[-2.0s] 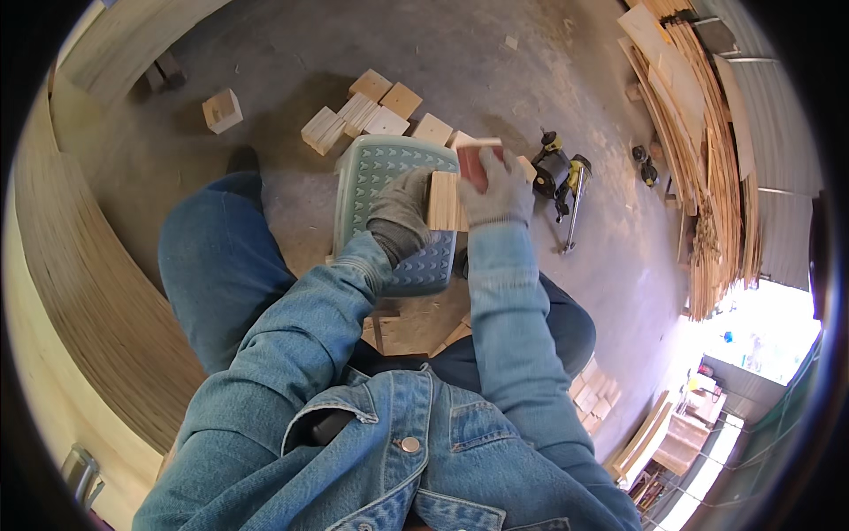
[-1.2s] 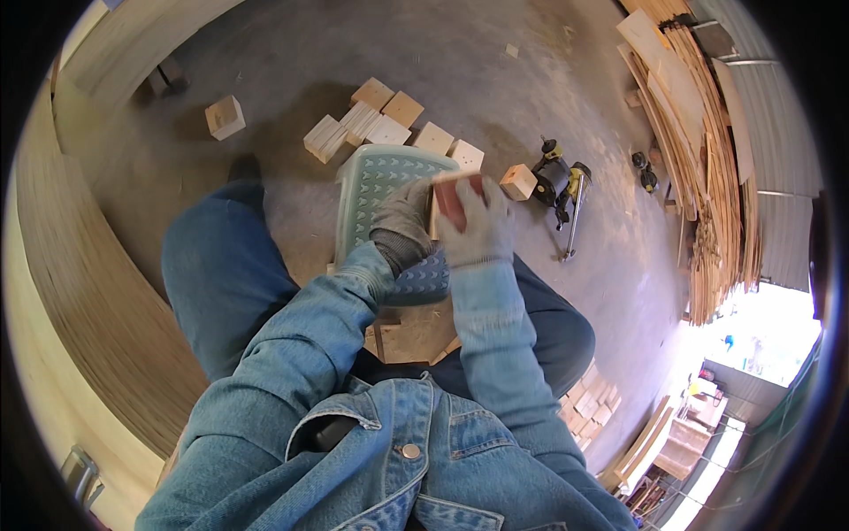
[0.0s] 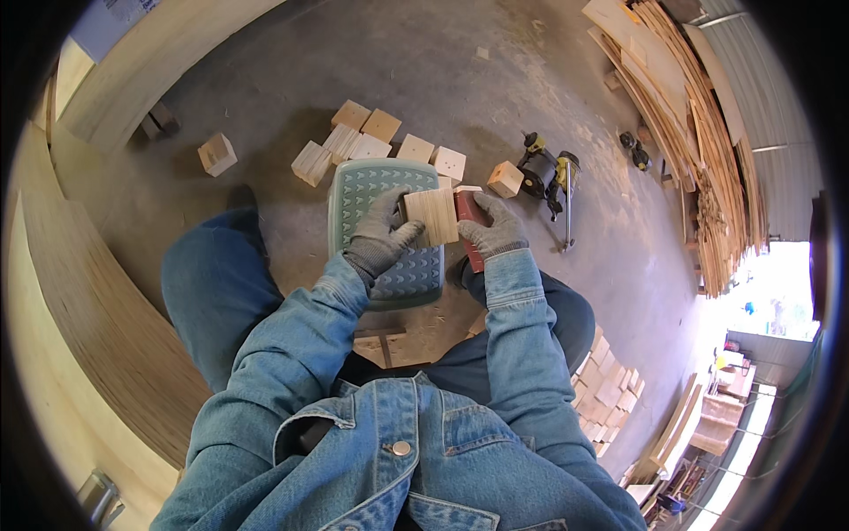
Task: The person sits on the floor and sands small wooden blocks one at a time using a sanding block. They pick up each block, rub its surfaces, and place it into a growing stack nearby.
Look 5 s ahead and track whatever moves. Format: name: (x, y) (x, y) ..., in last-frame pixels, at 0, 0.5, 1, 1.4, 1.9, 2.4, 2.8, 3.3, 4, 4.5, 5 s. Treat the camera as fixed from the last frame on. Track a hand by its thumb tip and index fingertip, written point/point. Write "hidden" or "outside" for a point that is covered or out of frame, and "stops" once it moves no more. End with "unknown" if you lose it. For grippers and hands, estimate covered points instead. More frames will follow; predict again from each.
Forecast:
layered wooden block: (430, 216) (439, 246) (423, 233) (420, 225) (404, 195) (323, 162) (331, 187) (380, 222) (411, 270) (466, 270) (663, 335)
red sanding block: (471, 223) (477, 273) (467, 258) (429, 251) (465, 235) (389, 239) (390, 241) (405, 266) stops
left hand: (421, 229)/(404, 191) (424, 271)/(407, 211) (413, 260)/(398, 208) (422, 261)/(404, 209) (416, 221)/(387, 180) (304, 179)/(303, 170) (305, 198)/(311, 185) (341, 220)/(354, 193) (354, 240)/(375, 217) (334, 212)/(374, 210) (327, 187)/(349, 195)
right hand: (459, 228)/(476, 196) (465, 279)/(485, 246) (454, 279)/(479, 243) (418, 278)/(432, 234) (451, 238)/(480, 216) (382, 270)/(395, 225) (382, 253)/(402, 218) (438, 226)/(442, 202) (390, 305)/(434, 213) (416, 287)/(478, 204) (630, 316)/(664, 303)

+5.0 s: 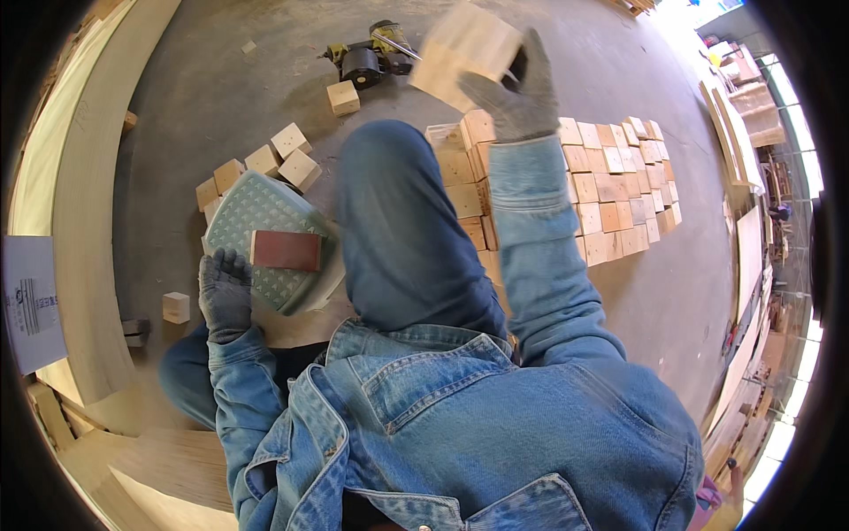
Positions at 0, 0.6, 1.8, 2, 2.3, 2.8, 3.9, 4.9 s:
layered wooden block: (466, 56) (458, 156) (433, 137) (433, 137) (433, 135) (455, 125) stops
left hand: (202, 263)/(221, 250) (214, 269)/(226, 256) (228, 268)/(234, 263) (230, 267)/(235, 262) (229, 266)/(234, 260) (225, 263)/(230, 255) (382, 479)/(428, 436) (378, 491)/(413, 452)
right hand: (456, 81)/(504, 30) (463, 178)/(490, 133) (454, 137)/(440, 114) (456, 139)/(441, 114) (455, 139)/(442, 111) (477, 197)/(485, 162) (483, 202)/(473, 208) (471, 214)/(466, 212)

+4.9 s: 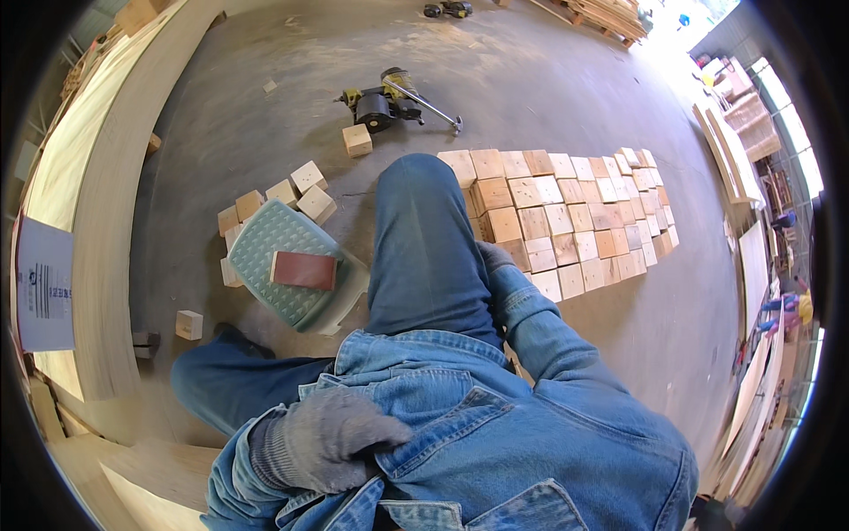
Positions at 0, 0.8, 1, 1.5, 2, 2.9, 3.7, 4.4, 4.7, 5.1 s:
left hand: (379, 479)/(413, 436) (397, 471)/(434, 423) (397, 492)/(435, 422) (398, 466)/(443, 410) (392, 481)/(444, 405) (335, 404)/(324, 328) (172, 287)/(167, 276) (193, 292)/(188, 282) (200, 287)/(192, 278) (200, 289)/(192, 279)

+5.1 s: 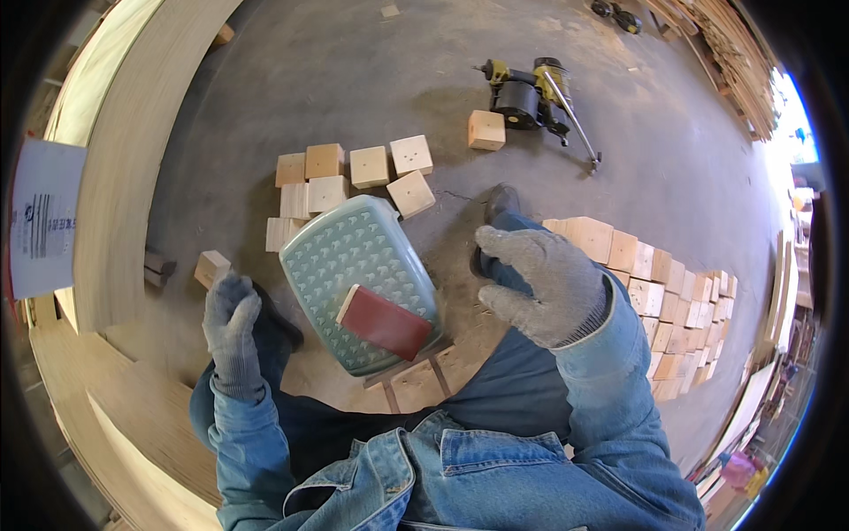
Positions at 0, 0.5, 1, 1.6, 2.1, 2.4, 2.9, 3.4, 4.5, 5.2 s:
red sanding block: (385, 323) (385, 323) (385, 323) (385, 323) (385, 323) (385, 323) (385, 323) (385, 323) (368, 306) (400, 305)
layered wooden block: (281, 235) (281, 235) (284, 231) (274, 251) (243, 249) (302, 288) (310, 285) (301, 286) (301, 296) (333, 296)
left hand: (246, 299)/(237, 275) (278, 258)/(244, 239) (297, 242)/(262, 222) (283, 254)/(247, 241) (248, 253)/(203, 242) (306, 290)/(256, 274) (312, 290)/(270, 272) (315, 289)/(267, 272) (322, 301)/(273, 283) (362, 317)/(304, 278)
right hand: (490, 296)/(489, 235) (500, 296)/(498, 235) (496, 301)/(495, 238) (493, 290)/(497, 231) (490, 267)/(490, 220) (455, 291)/(455, 239) (410, 305)/(406, 264) (399, 302)/(396, 263) (388, 329)/(383, 269) (414, 328)/(419, 269)

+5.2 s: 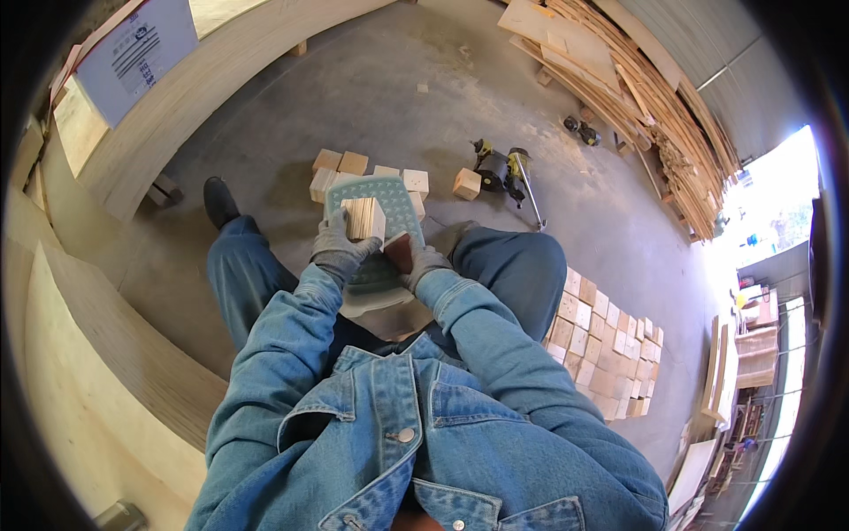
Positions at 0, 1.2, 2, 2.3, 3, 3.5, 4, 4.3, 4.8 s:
red sanding block: (399, 252) (431, 244) (386, 212) (383, 211) (373, 192) (386, 241) (402, 233) (404, 241) (405, 230)
layered wooden block: (363, 220) (373, 234) (383, 243) (381, 242) (381, 243) (386, 232) (392, 238) stops
left hand: (376, 244)/(340, 209) (373, 263)/(355, 214) (395, 258)/(372, 221) (394, 256)/(371, 219) (392, 255)/(374, 221) (393, 256)/(375, 224) (392, 258)/(372, 221) stops
right hand: (401, 280)/(414, 238) (422, 261)/(448, 233) (385, 239)/(389, 203) (383, 239)/(386, 203) (372, 221)/(374, 188) (392, 268)/(389, 231) (400, 260)/(402, 221) (407, 268)/(405, 232) (405, 256)/(408, 221)

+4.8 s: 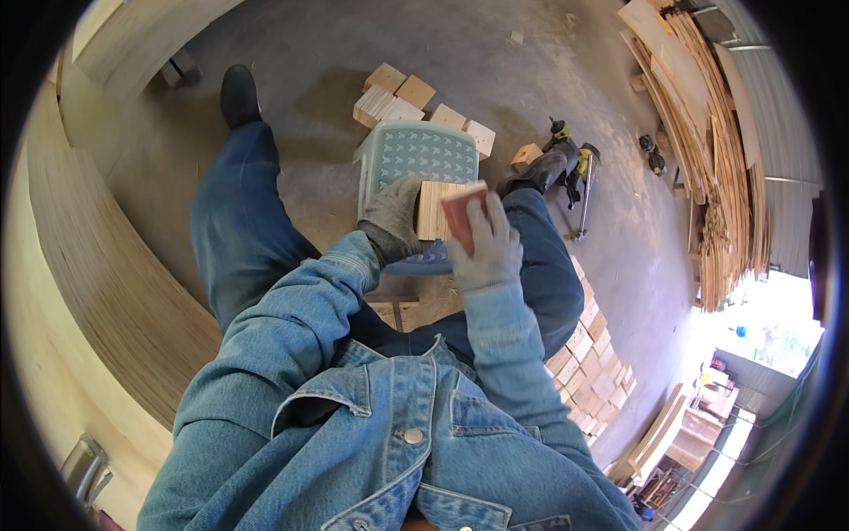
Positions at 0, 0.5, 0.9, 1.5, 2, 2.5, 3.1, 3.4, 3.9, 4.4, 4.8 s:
red sanding block: (467, 218) (469, 161) (464, 248) (444, 184) (442, 204) (479, 226) (476, 230) (489, 229) (458, 164) (455, 245) (451, 147)
layered wooden block: (438, 210) (441, 209) (446, 210) (425, 213) (425, 221) (440, 212) (437, 199) (437, 198) (429, 201) (445, 200) (430, 200)
left hand: (434, 238)/(423, 178) (435, 237)/(424, 177) (436, 238)/(427, 179) (435, 235)/(425, 179) (434, 234)/(426, 180) (430, 249)/(415, 182) (419, 240)/(407, 211) (420, 233)/(405, 168) (442, 229)/(433, 176) stops
right hand: (452, 244)/(472, 203) (459, 188)/(479, 151) (451, 276)/(469, 235) (436, 220)/(452, 176) (439, 237)/(449, 192) (466, 234)/(490, 208) (459, 247)/(485, 216) (470, 249)/(501, 217) (446, 195)/(464, 156) (442, 272)/(459, 231) (436, 175)/(460, 140)

